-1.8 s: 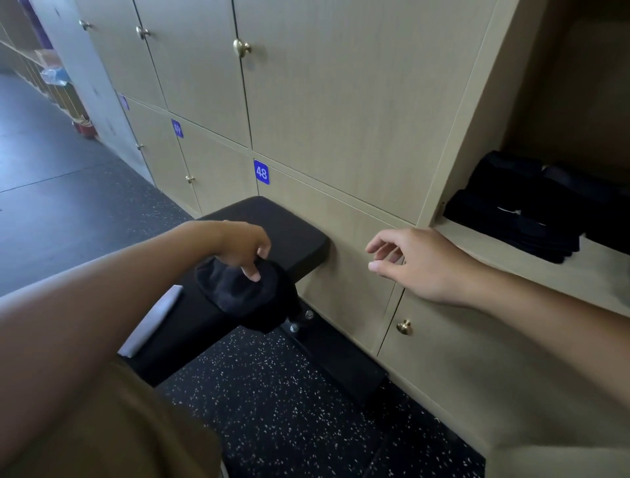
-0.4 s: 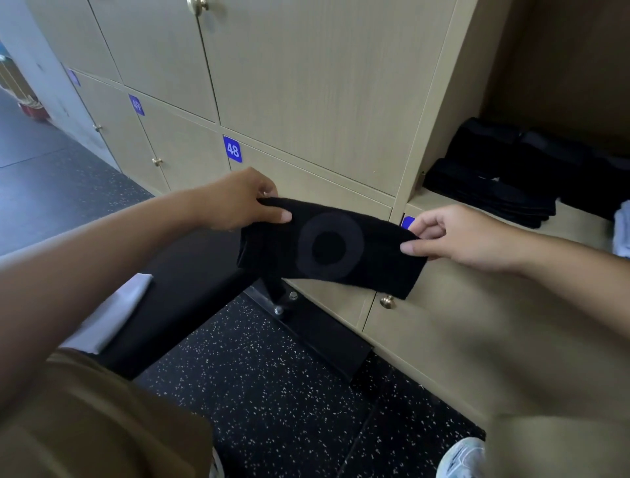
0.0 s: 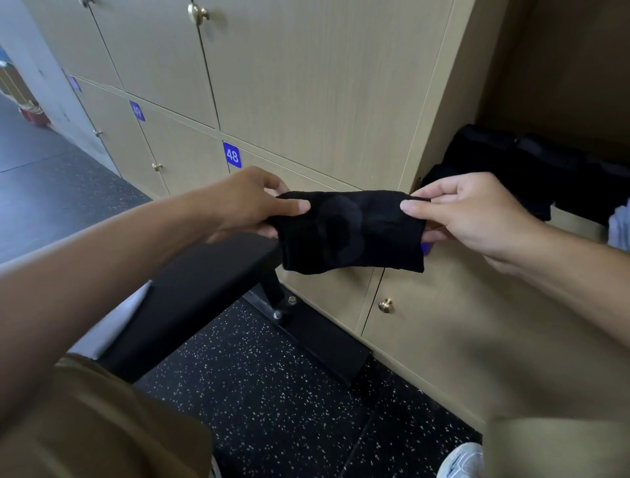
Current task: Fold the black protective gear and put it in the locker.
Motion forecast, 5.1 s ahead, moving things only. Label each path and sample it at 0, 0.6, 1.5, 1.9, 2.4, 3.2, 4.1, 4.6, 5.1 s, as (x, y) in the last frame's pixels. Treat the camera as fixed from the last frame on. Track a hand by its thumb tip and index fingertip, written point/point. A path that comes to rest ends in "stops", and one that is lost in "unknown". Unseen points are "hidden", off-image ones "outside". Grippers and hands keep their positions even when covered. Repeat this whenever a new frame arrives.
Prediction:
black knee sleeve: (349, 231) (376, 234) (459, 216) (479, 217) (542, 187) outside outside outside outside
left hand: (307, 203)/(290, 212) (377, 184)/(362, 208) (460, 174)/(449, 161) (477, 174)/(466, 184) (518, 151)/(504, 103) (622, 109)/outside outside outside outside
right hand: (405, 205)/(407, 204) (384, 201)/(379, 197) (475, 178)/(467, 155) (495, 172)/(498, 142) (552, 173)/(557, 142) outside outside outside outside

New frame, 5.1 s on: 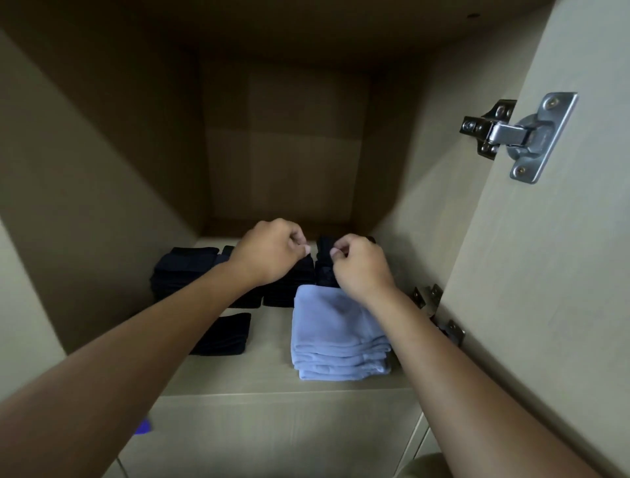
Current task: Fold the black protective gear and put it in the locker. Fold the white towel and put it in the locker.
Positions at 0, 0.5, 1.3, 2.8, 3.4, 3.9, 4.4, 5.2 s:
white cloth with a dark spot: hidden hidden hidden hidden outside outside outside (262, 296)
left hand: (308, 246)/(304, 250) (216, 304)/(200, 314) outside unknown
right hand: (336, 249)/(333, 248) (236, 291)/(235, 296) outside outside outside outside (104, 339)/(115, 323) (307, 275)/(297, 250)

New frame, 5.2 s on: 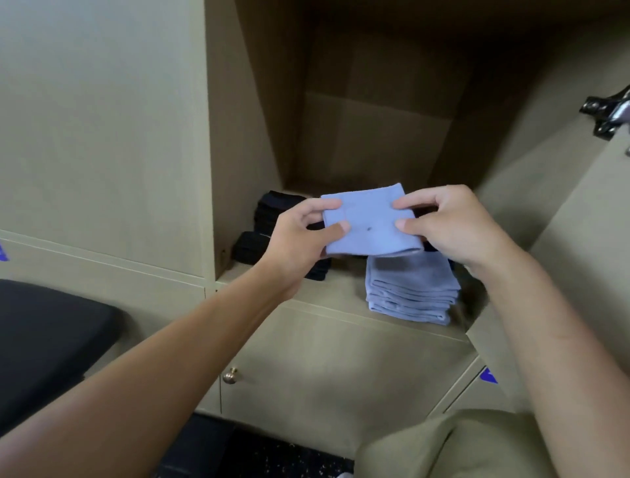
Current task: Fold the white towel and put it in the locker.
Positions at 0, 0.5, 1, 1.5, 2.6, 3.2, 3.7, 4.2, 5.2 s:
white cloth with a dark spot: (370, 223) (414, 248) (410, 263) (408, 261) (396, 264) stops
left hand: (345, 225)/(339, 208) (400, 251)/(389, 230) (394, 265)/(385, 246) (369, 243)/(367, 233) (163, 300)/(160, 304) outside outside outside outside
right hand: (398, 221)/(392, 201) (437, 256)/(440, 226) (425, 275)/(437, 259) (412, 244)/(420, 236) (203, 278)/(206, 275) outside outside outside outside

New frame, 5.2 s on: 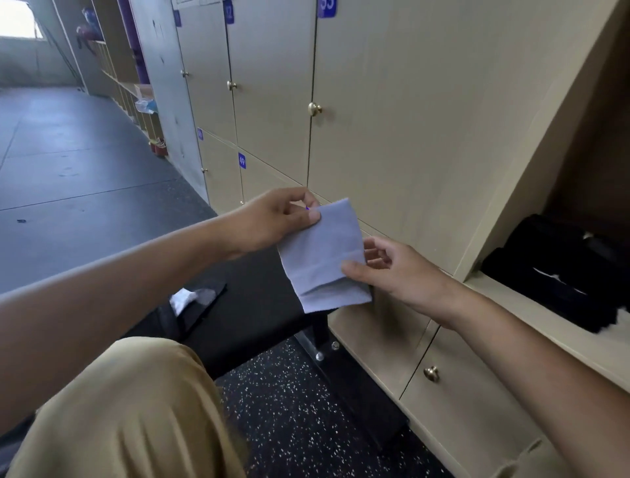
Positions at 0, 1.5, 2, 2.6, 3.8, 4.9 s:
white cloth sleeve: (324, 256) (416, 277) (423, 287) (474, 287) outside outside
left hand: (318, 212)/(313, 221) (393, 250)/(380, 247) (428, 246)/(413, 262) (462, 237)/(477, 261) outside outside
right hand: (341, 265)/(342, 253) (445, 267)/(439, 263) (431, 256)/(420, 261) (470, 259)/(470, 262) outside outside

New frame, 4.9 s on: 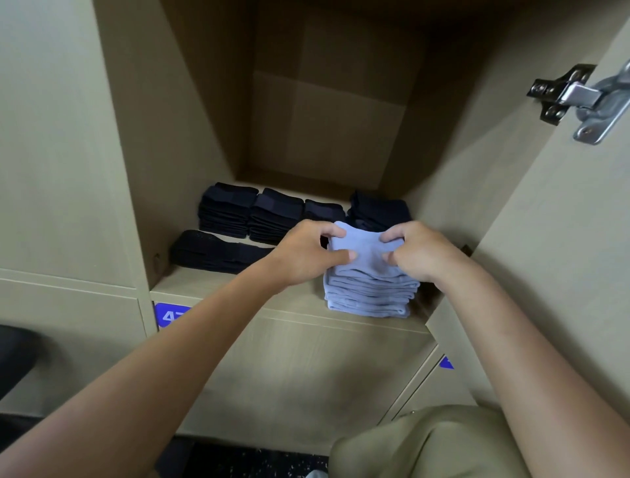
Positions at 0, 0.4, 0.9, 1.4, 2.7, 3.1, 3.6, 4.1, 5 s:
white cloth sleeve: (367, 251) (361, 248) (351, 256) stops
left hand: (354, 253)/(346, 232) (326, 238)/(327, 230) (221, 265)/(221, 273) (62, 309)/(63, 306) unknown
right hand: (385, 251)/(381, 232) (371, 227)/(369, 228) (266, 248)/(275, 253) (136, 289)/(149, 292) outside outside outside outside outside

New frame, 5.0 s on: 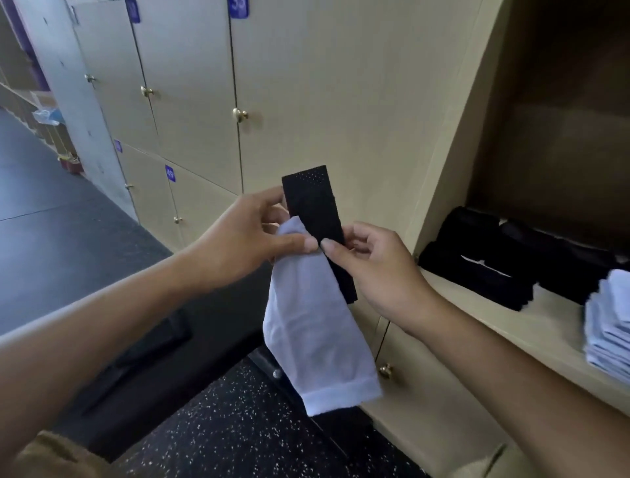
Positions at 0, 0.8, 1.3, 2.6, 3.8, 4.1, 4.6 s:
white cloth sleeve with a loose thread: (315, 325) (315, 349) (363, 338) (355, 350) (396, 333) (384, 319) (364, 301)
black wrist strap: (319, 227) (402, 269) (416, 267) (467, 262) (479, 263) stops
left hand: (315, 246)/(312, 215) (374, 251)/(366, 263) (404, 255)/(377, 272) (409, 268)/(403, 287) (406, 283)/(388, 274) (368, 262)/(340, 263) (325, 280)/(313, 272)
right hand: (327, 243)/(322, 244) (408, 265)/(408, 278) (409, 287)/(433, 257) (462, 269)/(471, 254) (413, 358)/(403, 340) (429, 345)/(428, 334) (436, 296)/(433, 290)

